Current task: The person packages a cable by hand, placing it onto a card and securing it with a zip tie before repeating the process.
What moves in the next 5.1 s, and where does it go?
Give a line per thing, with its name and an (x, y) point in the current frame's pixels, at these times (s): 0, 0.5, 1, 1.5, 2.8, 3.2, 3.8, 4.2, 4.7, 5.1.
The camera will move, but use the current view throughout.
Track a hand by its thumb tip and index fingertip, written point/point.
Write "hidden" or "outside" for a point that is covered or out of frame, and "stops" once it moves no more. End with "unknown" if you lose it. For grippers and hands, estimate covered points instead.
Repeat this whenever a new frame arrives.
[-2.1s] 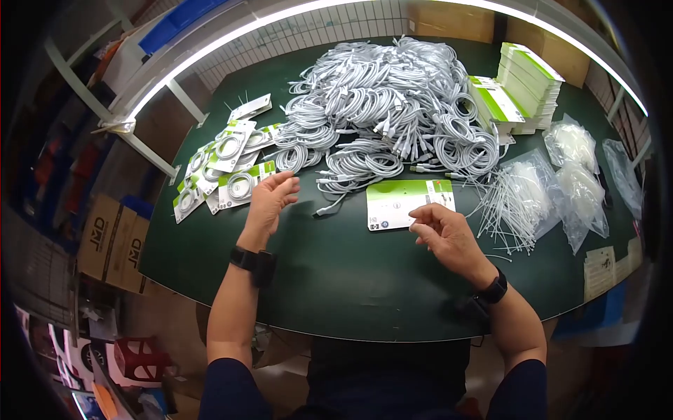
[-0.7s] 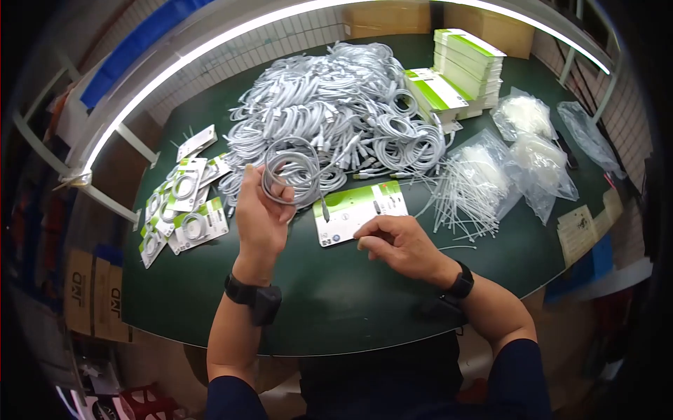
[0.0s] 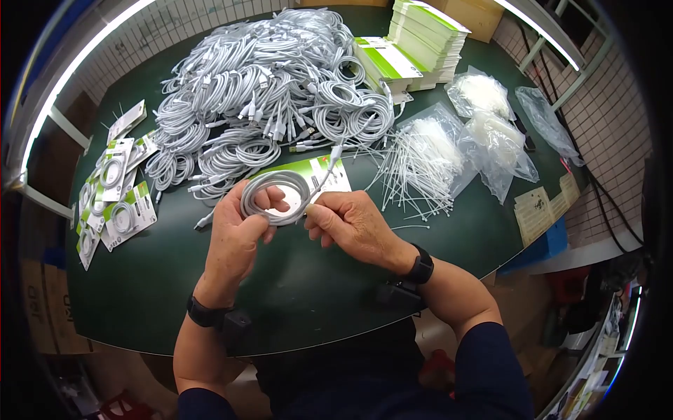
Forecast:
coiled white USB cable: (277, 197) (301, 224) (300, 213) (318, 170) (256, 200) (264, 200) (275, 200) (283, 200) (285, 193) (292, 189)
left hand: (267, 218)/(271, 201) (280, 221)/(288, 201) (278, 202)/(276, 182) (313, 214)/(317, 207) (218, 179)/(230, 163) unknown
right hand: (309, 208)/(307, 226) (312, 216)/(305, 219) (323, 190)/(311, 222) (349, 163)/(328, 189) (295, 191)/(281, 224) unknown

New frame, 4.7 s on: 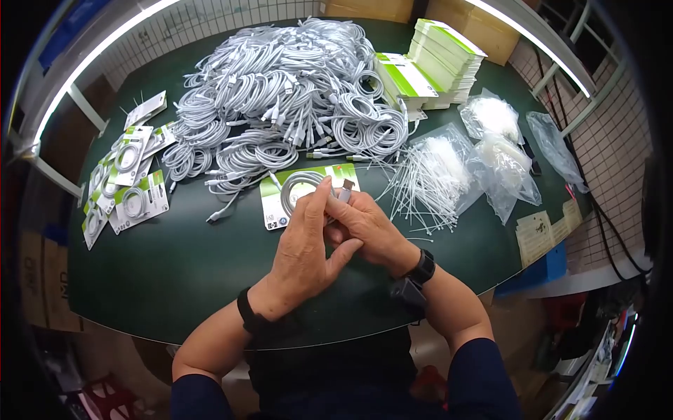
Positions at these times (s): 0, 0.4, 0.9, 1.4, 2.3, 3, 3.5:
coiled white USB cable: (303, 194) (309, 192) (310, 196) (309, 193) (319, 210) (328, 207) (336, 194)
left hand: (353, 242)/(329, 182) (344, 241)/(332, 188) (339, 239)/(343, 197) (327, 228)/(332, 216) (318, 247)/(328, 240) (319, 244)/(326, 242) (321, 229)/(333, 223)
right hand: (325, 196)/(316, 218) (325, 201)/(327, 175) (325, 199)/(320, 184) (334, 198)/(326, 172) (340, 236)/(321, 211) (346, 248)/(344, 231) (352, 227)/(350, 213)

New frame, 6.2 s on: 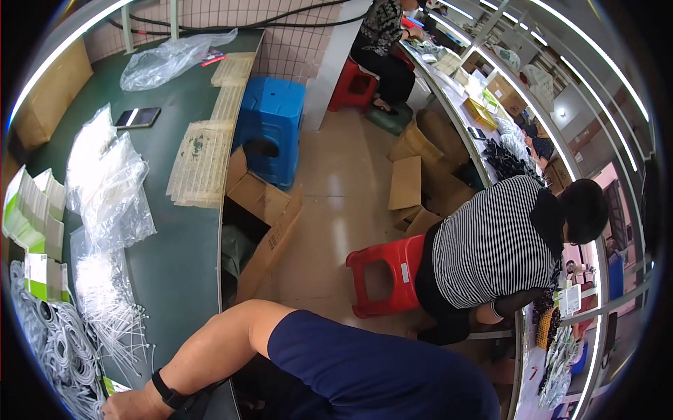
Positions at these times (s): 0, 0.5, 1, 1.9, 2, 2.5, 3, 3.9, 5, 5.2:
green and white packaging card: (115, 388) (115, 388) (115, 388) (144, 412) (146, 415) (151, 416) (155, 418) (158, 415) outside outside

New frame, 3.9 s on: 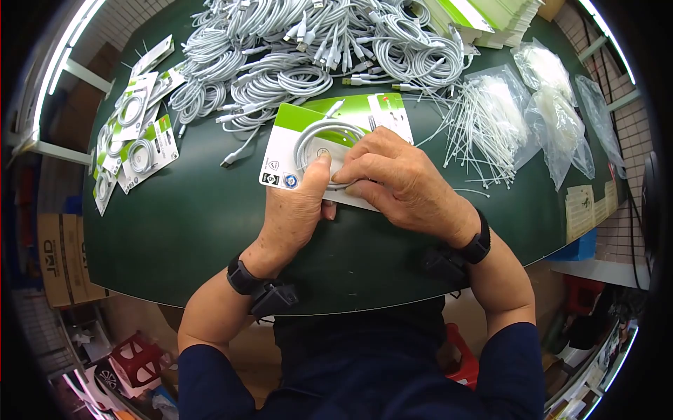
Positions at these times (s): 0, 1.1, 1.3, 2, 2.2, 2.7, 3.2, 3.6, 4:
coiled white USB cable: (331, 153) (286, 130) (292, 133) (336, 218) (382, 259) (395, 262) (419, 271) (468, 325) (469, 331)
green and white packaging card: (332, 157) (308, 132) (312, 135) (339, 199) (389, 229) (390, 230) (394, 251) (412, 293) (410, 301)
white zip tie: hidden hidden (419, 100) (436, 81) (444, 97) (430, 102) (416, 125) (476, 183) (458, 243)
left hand: (326, 156)/(328, 146) (276, 136)/(273, 123) (283, 139)/(281, 125) (327, 216)/(339, 201) (365, 239)/(381, 217) (365, 245)/(377, 223) (371, 251)/(387, 232) (386, 279)/(401, 265) (388, 284)/(402, 276)
right hand: (355, 191)/(343, 179) (444, 109)/(447, 105) (430, 102)/(435, 100) (457, 87)/(447, 83) (450, 99)/(435, 86) (433, 122)/(420, 101) (427, 132)/(419, 130) (450, 199)/(436, 185) (424, 253)/(419, 236)

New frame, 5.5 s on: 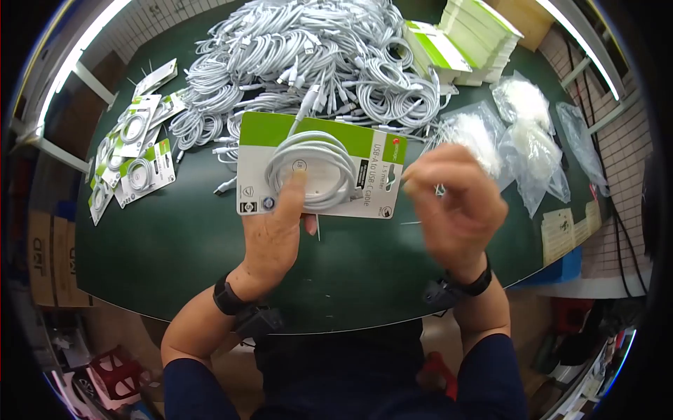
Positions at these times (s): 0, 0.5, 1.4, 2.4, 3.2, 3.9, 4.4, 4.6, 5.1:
coiled white USB cable: (311, 171) (326, 162) (330, 165) (331, 168) (335, 172) stops
green and white packaging card: (321, 168) (334, 159) (327, 159) (332, 163) (338, 167) (333, 164) stops
white zip tie: (318, 227) (326, 209) (333, 229) (325, 246) (350, 166) (338, 220) stops
left hand: (304, 181)/(302, 169) (312, 167)/(308, 150) (318, 172)/(306, 152) (323, 174)/(316, 152) (330, 176)/(333, 169) (325, 176)/(320, 166) (325, 179)/(318, 166) (326, 180)/(321, 167) (328, 180)/(324, 170)
right hand: (411, 179)/(414, 171) (347, 212)/(335, 206) (337, 226)/(331, 218) (330, 255)/(320, 244) (352, 180)/(346, 170) (358, 219)/(341, 220) (352, 215)/(343, 215) stops

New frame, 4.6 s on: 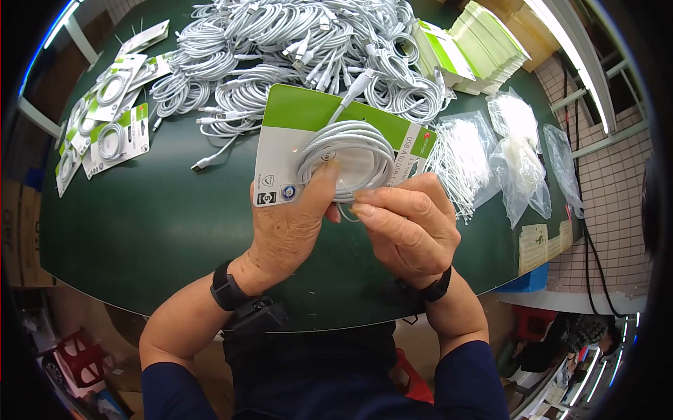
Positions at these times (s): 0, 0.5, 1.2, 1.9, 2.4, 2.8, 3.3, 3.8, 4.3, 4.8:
coiled white USB cable: (346, 162) (347, 162) (347, 165) (347, 169) (363, 191) (366, 200) (361, 190) (342, 209) (329, 156) (351, 181)
green and white packaging card: (343, 149) (344, 150) (350, 160) (361, 165) (377, 188) (377, 196) (377, 197) (359, 199) (353, 154) (371, 176)
white zip tie: (345, 214) (345, 214) (340, 210) (335, 210) (351, 229) (358, 215) (366, 199) (373, 185) hidden hidden
left hand: (337, 167)/(329, 153) (338, 168)/(332, 156) (330, 190)/(350, 169) (339, 171)/(343, 155) (360, 189)/(362, 169) (364, 200)/(364, 179) (364, 203)/(361, 170) (346, 203)/(344, 172) (335, 173)/(327, 144) (327, 170)/(339, 114)
right hand: (358, 208)/(360, 207) (359, 205)/(360, 206) (359, 207)/(352, 201) (458, 128)/(454, 127) (418, 221)/(379, 184) (385, 219)/(372, 164) (381, 216)/(376, 154) (383, 170)/(383, 175) (415, 167)/(407, 142) (393, 176)/(392, 150)

